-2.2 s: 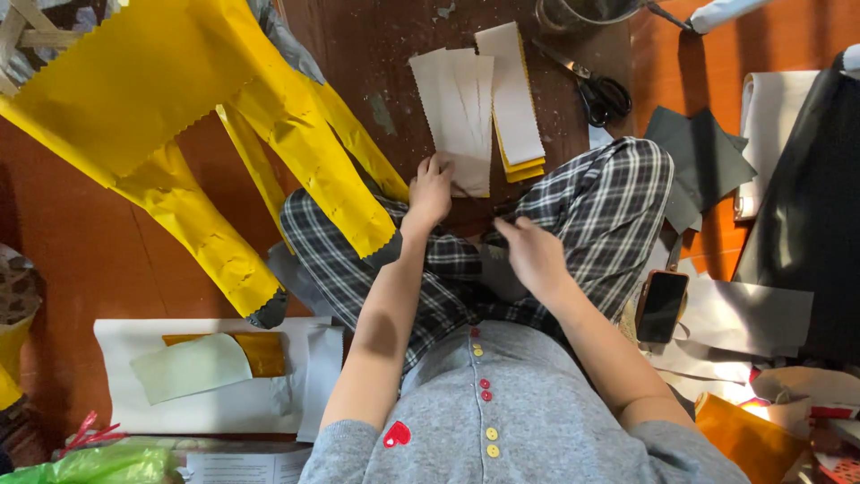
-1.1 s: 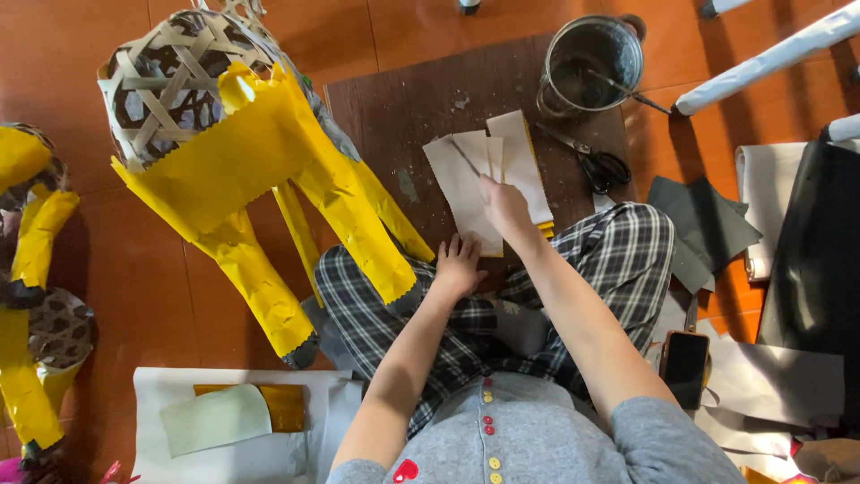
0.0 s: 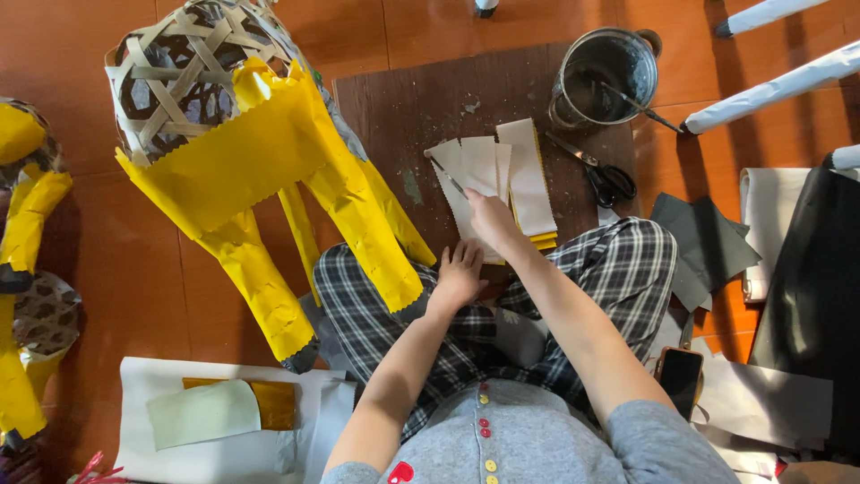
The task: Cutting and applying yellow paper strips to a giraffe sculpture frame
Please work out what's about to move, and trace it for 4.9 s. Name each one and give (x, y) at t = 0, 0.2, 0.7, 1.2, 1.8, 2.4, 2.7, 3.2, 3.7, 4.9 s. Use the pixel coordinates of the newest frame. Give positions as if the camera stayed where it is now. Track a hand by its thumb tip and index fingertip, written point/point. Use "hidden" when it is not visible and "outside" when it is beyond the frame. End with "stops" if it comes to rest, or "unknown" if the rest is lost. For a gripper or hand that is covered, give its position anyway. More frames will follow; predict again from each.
thin glue brush: (450, 177) (488, 163) (598, 112) (610, 116) stops
yellow paper strip with white back: (454, 196) (454, 196) (466, 191) (500, 229) (316, 273) (197, 168) (203, 166) (209, 160) (202, 161) (215, 140)
left hand: (489, 285)/(480, 250) (488, 278)/(480, 252) (482, 246)/(472, 237) (504, 262)/(502, 267) (181, 369)/(167, 370) (108, 237)/(67, 193) (122, 236)/(73, 185) (130, 231)/(92, 176) (118, 220)/(111, 169) (482, 272)/(478, 252)
right hand: (476, 209)/(464, 192) (506, 198)/(499, 179) (623, 130)/(598, 128) (511, 250)/(511, 220) (433, 179)/(434, 180) (288, 109)/(268, 75) (292, 118)/(276, 104) (300, 120)/(273, 104) (296, 146)/(268, 104) (533, 187)/(528, 169)

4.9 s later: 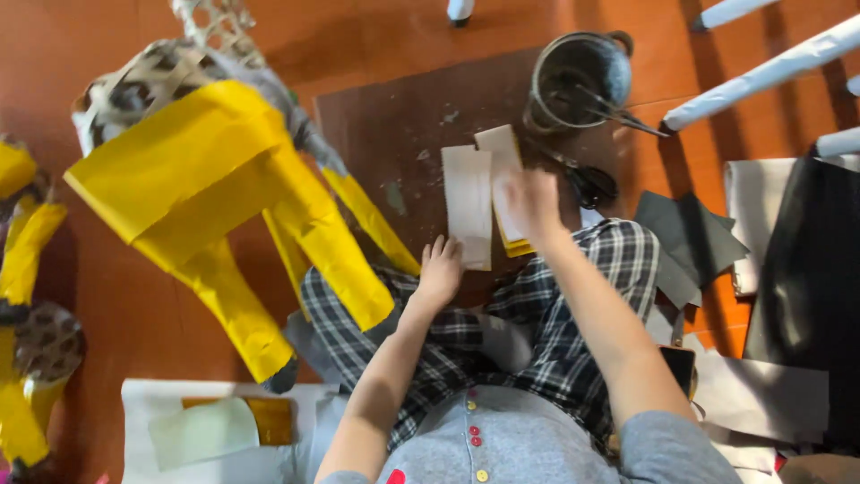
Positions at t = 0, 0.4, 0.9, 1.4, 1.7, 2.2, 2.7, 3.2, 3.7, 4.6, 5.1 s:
thin glue brush: (591, 113) (590, 113) (546, 126) (457, 176) (480, 220) (486, 271) (470, 190) (470, 162) (469, 162) (580, 155) (580, 155)
yellow paper strip with white back: (465, 202) (465, 202) (465, 202) (465, 202) (465, 202) (465, 202) (465, 202) (465, 202) (465, 202) (472, 201) (343, 221)
left hand: (466, 271)/(461, 251) (467, 269)/(456, 241) (470, 264)/(458, 242) (471, 266)/(460, 244) (459, 260)/(463, 246) (456, 262)/(462, 242) (478, 282)/(473, 251) (478, 285)/(473, 252) (473, 287)/(471, 252) (455, 248)/(460, 248) (188, 407)/(184, 407)
right hand: (508, 184)/(502, 166) (604, 127)/(605, 123) (553, 165)/(549, 156) (483, 201)/(473, 193) (514, 254)/(497, 240) (521, 306)/(506, 296) (490, 222)/(482, 208) (486, 190)/(481, 181) (486, 188)/(482, 187) (482, 244)/(485, 196) (395, 207)/(397, 208)

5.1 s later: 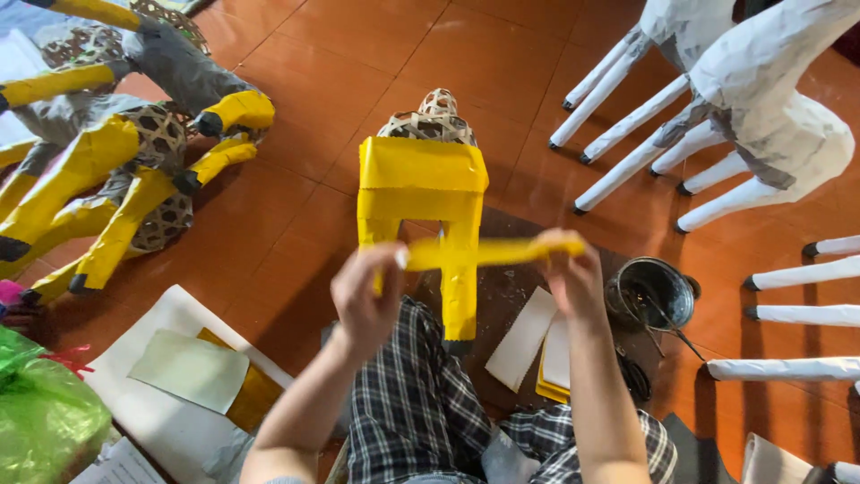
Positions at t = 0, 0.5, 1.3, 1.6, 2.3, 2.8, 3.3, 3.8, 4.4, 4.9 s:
yellow paper strip with white back: (423, 165) (423, 165) (423, 165) (423, 165) (423, 181) stops
yellow paper strip with white back: (484, 251) (419, 150) stops
left hand: (403, 260)/(407, 257) (338, 149)/(353, 129) (347, 154)/(360, 136) (355, 159)/(372, 143) (354, 174)/(370, 164) (360, 171)/(391, 185) (361, 168)/(387, 185) (360, 171)/(381, 188) (393, 171)/(361, 138) (356, 160)/(368, 140)
right hand: (551, 249)/(551, 252) (486, 149)/(493, 126) (487, 155)/(481, 144) (484, 155)/(477, 146) (493, 170)/(480, 155) (490, 181)/(453, 189) (482, 194)/(470, 190) (481, 183)/(459, 192) (478, 175)/(489, 150) (474, 179)/(482, 148)

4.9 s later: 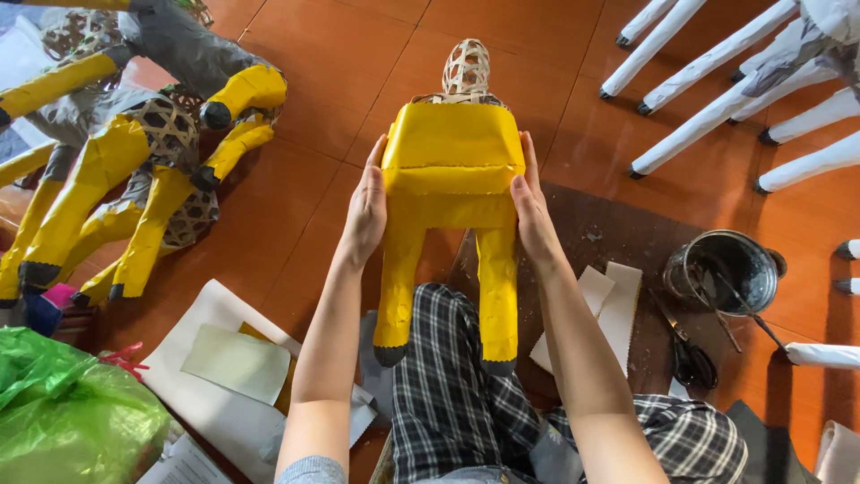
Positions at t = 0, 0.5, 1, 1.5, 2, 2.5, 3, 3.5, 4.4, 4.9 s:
bamboo giraffe frame with yellow paper: (453, 164) (449, 168) (447, 171) (450, 175) (448, 172) (451, 176) (459, 165) (533, 174) (559, 170) (556, 183)
yellow paper strip with white back: (453, 136) (449, 139) (447, 141) (450, 147) (447, 145) (449, 148) (456, 135) (516, 194) hidden hidden
left hand: (374, 164)/(386, 133) (362, 167)/(376, 146) (354, 147)/(379, 148) (378, 158)/(390, 131) (379, 153)/(390, 131) (416, 197)/(404, 169) (390, 249)/(383, 218) (476, 269)/(463, 219) (505, 244)/(510, 220) (504, 254)/(500, 232)
right hand: (516, 177)/(525, 134) (509, 181)/(518, 135) (511, 176)/(514, 137) (513, 166)/(517, 130) (521, 171)/(512, 132) (521, 182)/(517, 145) (518, 253)/(496, 235) (550, 302)/(546, 252) (545, 259)/(550, 239) (542, 259)/(548, 246)

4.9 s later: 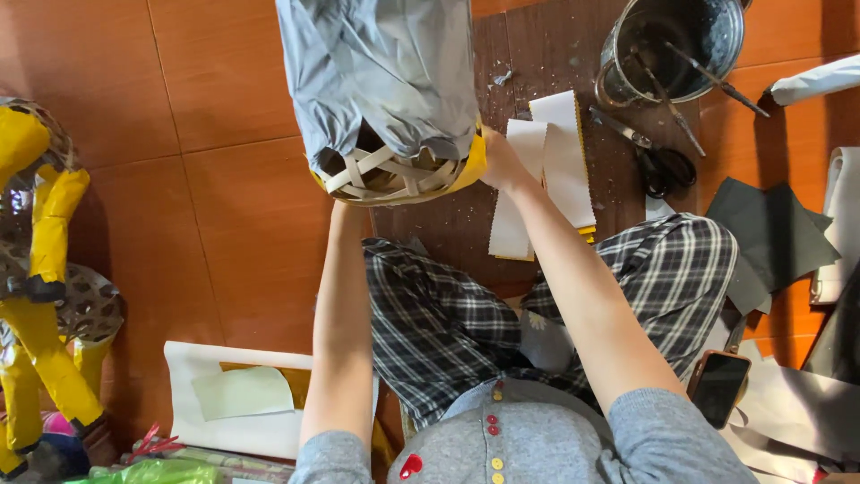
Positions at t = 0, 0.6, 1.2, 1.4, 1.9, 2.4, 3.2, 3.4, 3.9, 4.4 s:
bamboo giraffe frame with yellow paper: (384, 94) (390, 94) (368, 74) (368, 84) (370, 76) (371, 83) (365, 51) stops
thin glue brush: (671, 109) (671, 109) (671, 109) (671, 109) (671, 109) (671, 109) (671, 109) (671, 109) (656, 74) (607, 92)
yellow paper strip with white back: (517, 195) (517, 195) (517, 195) (517, 195) (517, 195) (517, 195) (514, 197) (511, 207) (505, 194) (496, 186)
left hand: (388, 206)/(373, 177) (487, 179)/(503, 147) (468, 162)/(470, 137) (468, 244)/(481, 217) (397, 167)/(375, 158) (390, 157)/(364, 146) (497, 229)/(480, 224) (487, 235)/(476, 227) (479, 219)/(476, 207) (486, 213)/(482, 213)
right hand: (452, 160)/(453, 137) (454, 163)/(461, 141) (449, 169)/(458, 141) (445, 163)/(454, 133) (440, 168)/(450, 131) (442, 157)/(455, 116) (497, 259)/(494, 250) (501, 263)/(499, 250) (655, 134)/(662, 103) (610, 148)/(597, 139)

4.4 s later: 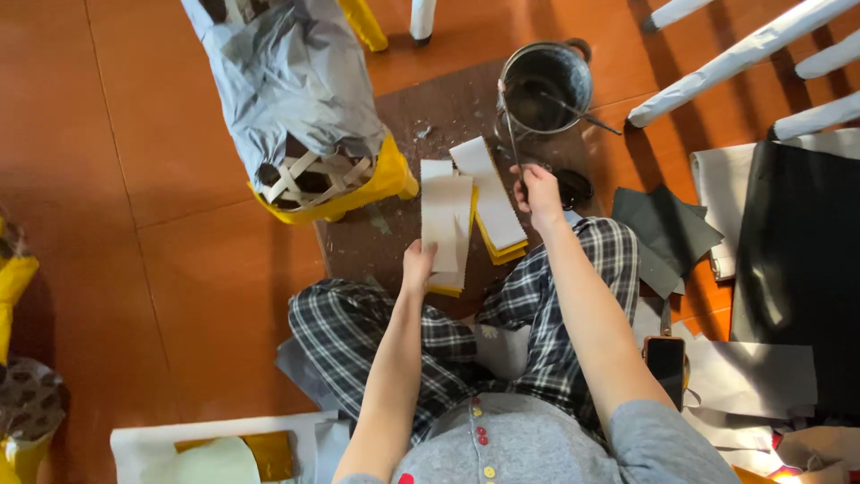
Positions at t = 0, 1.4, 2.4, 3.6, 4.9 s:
thin glue brush: (511, 132) (463, 295) (461, 198) (551, 154) (551, 154)
yellow paper strip with white back: (439, 218) (442, 214) (448, 228) (418, 289) (332, 215)
left hand: (437, 245)/(434, 246) (436, 244)/(430, 246) (445, 252)/(435, 258) (419, 300)/(400, 273) (237, 193)/(241, 179)
right hand: (523, 173)/(512, 168) (495, 335)/(485, 318) (479, 234)/(473, 217) (431, 284)/(428, 281) (373, 140)/(361, 110)

